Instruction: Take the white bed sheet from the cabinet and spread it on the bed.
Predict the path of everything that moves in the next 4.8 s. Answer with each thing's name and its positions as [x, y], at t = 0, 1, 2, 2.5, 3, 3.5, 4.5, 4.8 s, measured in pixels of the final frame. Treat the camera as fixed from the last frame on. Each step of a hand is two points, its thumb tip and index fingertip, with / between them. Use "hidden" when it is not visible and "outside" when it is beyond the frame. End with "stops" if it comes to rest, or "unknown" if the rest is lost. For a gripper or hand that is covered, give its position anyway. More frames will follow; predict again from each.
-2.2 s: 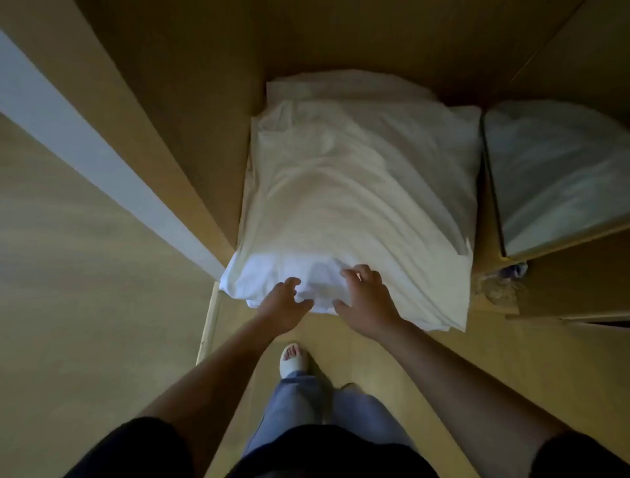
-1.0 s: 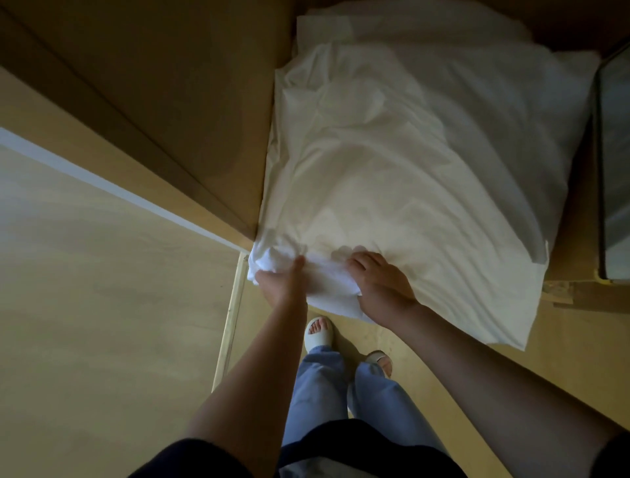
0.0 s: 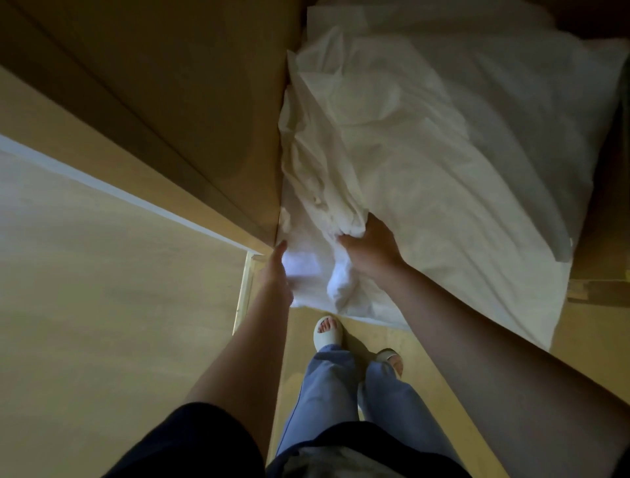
white bed sheet: [433, 177] [473, 182] [517, 469] outside outside outside outside outside
left hand: [292, 241]/[289, 257] [398, 162]/[377, 139] [393, 426]/[436, 446] outside outside outside outside outside
right hand: [338, 229]/[350, 214] [346, 283]/[417, 243] outside unknown

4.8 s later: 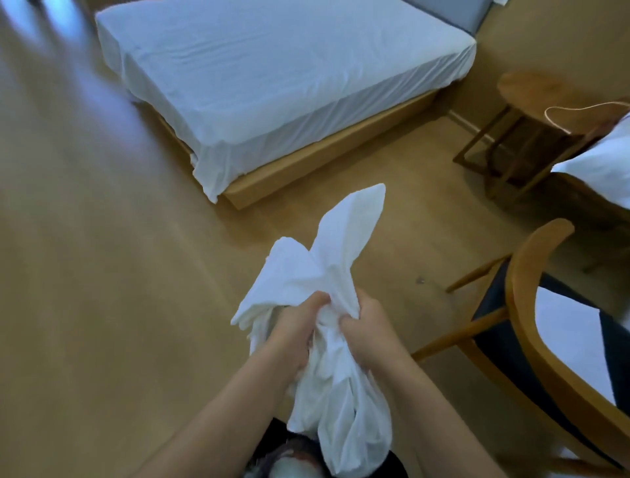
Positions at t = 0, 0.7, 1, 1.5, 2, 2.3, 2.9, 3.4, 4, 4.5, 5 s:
white bed sheet: [330, 330] [389, 114] [388, 38] outside [303, 29] [297, 32] [300, 27] [255, 23] [241, 52] [246, 39] [261, 20]
left hand: [331, 296]/[333, 300] [373, 88]/[383, 96] [376, 13]/[384, 16] outside [314, 39]/[311, 38] [299, 33]/[300, 35] [291, 14]/[289, 15] outside [249, 87]/[249, 101] [245, 55]/[245, 65] outside/[266, 6]
right hand: [337, 313]/[322, 291] [376, 73]/[374, 85] [376, 3]/[372, 12] outside [301, 28]/[304, 35] [294, 33]/[299, 34] [294, 18]/[292, 16] outside [264, 84]/[243, 79] [255, 67]/[247, 66] [283, 13]/[277, 7]

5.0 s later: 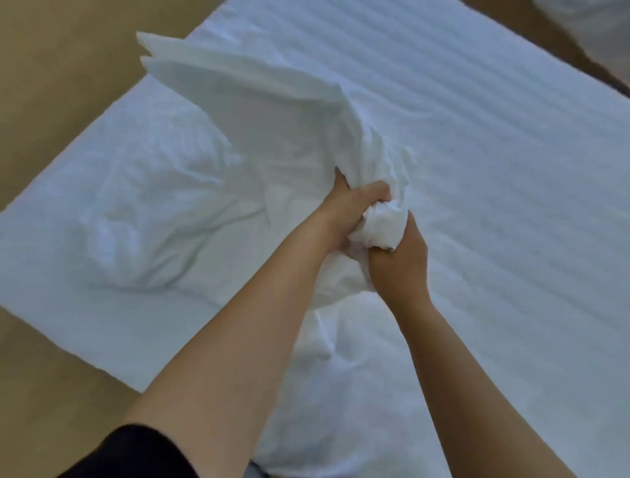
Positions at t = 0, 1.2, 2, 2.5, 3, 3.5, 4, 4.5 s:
white bed sheet: [276, 197] [593, 369] [577, 356] [567, 350] [570, 379] [514, 350] [459, 354] [401, 335]
left hand: [388, 193]/[371, 176] [614, 424]/outside outside [625, 378]/outside [576, 332]/[515, 330] [547, 463]/[523, 435] [378, 348]/[363, 334] [343, 416]/[319, 389]
right hand: [366, 237]/[374, 210] outside outside outside [607, 453]/outside [501, 391]/[484, 352] [447, 449]/[445, 435] [326, 363]/[328, 314]

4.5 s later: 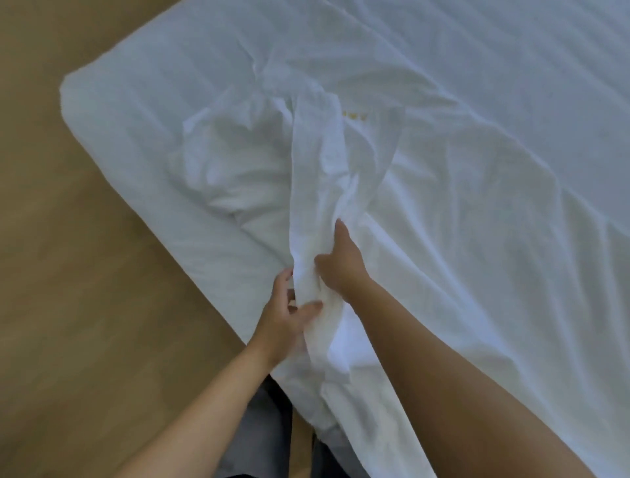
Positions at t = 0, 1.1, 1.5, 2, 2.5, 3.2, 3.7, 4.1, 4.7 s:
white bed sheet: [404, 246] [306, 179] [354, 175] [328, 152] [340, 151] [242, 139] [237, 140] [281, 165] [285, 126]
left hand: [320, 295]/[306, 267] [194, 234]/[190, 221] [244, 184]/[226, 184] [245, 167]/[245, 168] [293, 233]/[271, 209] [178, 74]/[166, 59] [164, 43]/[177, 25] [207, 104]/[213, 95] [174, 92]/[154, 105]
right hand: [321, 254]/[337, 215] [188, 202]/[180, 209] [292, 177]/[308, 166] [206, 162]/[223, 151] [264, 131]/[270, 125] outside outside [174, 60]/[199, 67] [144, 16]/[190, 38]

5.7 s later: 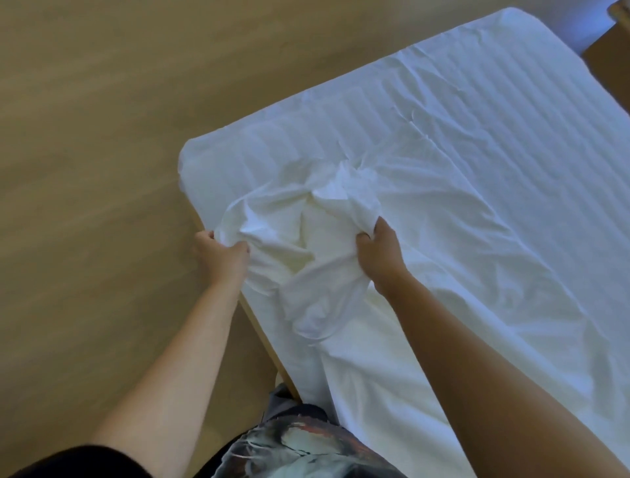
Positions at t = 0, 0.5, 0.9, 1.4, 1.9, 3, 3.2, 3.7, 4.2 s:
white bed sheet: [413, 276] [426, 281] [460, 314] [472, 325] [497, 326] [477, 340] [485, 337] [525, 376] [615, 372]
left hand: [240, 247]/[220, 236] [376, 261]/[373, 233] [474, 226]/[475, 207] [520, 302]/[512, 280] [571, 252]/[560, 244] [487, 400]/[484, 391] [583, 350]/[552, 353] [592, 346]/[573, 333] outside
right hand: [363, 235]/[360, 216] [351, 223]/[385, 201] [407, 268]/[420, 268] [538, 253]/[524, 249] [548, 357]/[548, 362] [588, 382]/[587, 381] [568, 372]/[601, 368] [606, 410]/[601, 403] outside

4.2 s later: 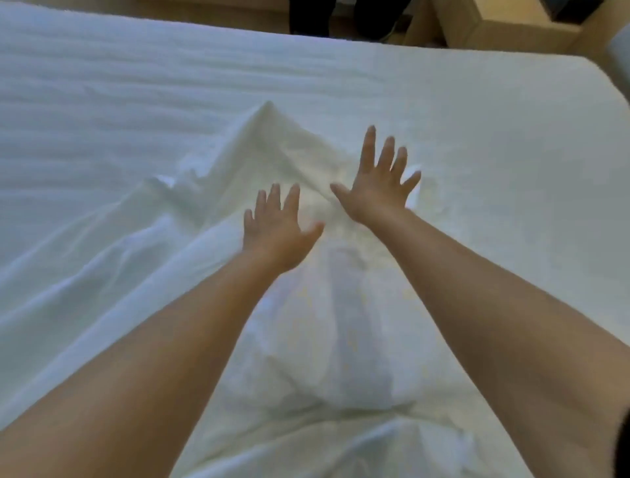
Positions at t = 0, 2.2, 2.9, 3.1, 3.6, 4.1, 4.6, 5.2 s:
white bed sheet: [305, 306] [291, 469] [236, 381] [231, 365] [231, 365] [226, 366] [234, 406] [208, 439]
left hand: [322, 217]/[290, 179] outside outside outside outside outside outside outside
right hand: [334, 183]/[372, 129] outside outside outside outside outside outside outside

